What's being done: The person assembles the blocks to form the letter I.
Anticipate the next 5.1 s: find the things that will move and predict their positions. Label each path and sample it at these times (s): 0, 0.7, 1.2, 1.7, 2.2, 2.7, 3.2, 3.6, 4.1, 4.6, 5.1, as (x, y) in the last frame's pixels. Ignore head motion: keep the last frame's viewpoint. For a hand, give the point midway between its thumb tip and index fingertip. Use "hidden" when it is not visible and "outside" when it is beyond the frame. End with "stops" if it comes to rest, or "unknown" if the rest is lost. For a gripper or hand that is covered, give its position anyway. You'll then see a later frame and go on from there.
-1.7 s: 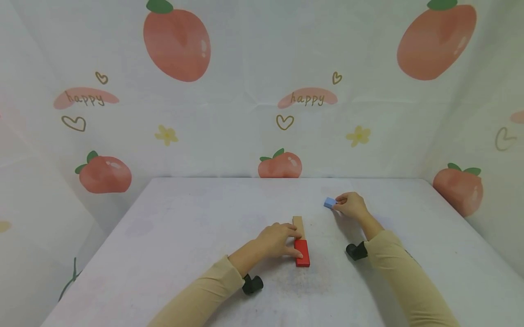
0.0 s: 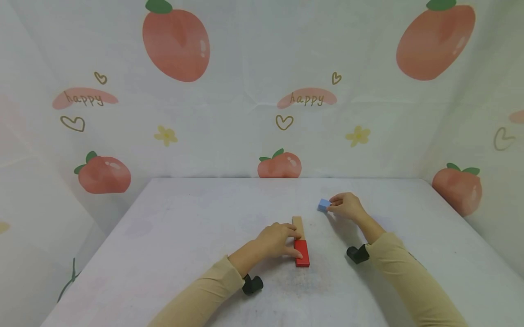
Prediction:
small light blue block: (323, 205) (319, 206) (317, 206) (314, 208) (311, 208) (307, 208) (304, 208) (303, 209) (300, 209) stops
right hand: (329, 207) (324, 208) (322, 208) (319, 209) (315, 209) (312, 209) (308, 210) (307, 210) (304, 210) (301, 210) (299, 210)

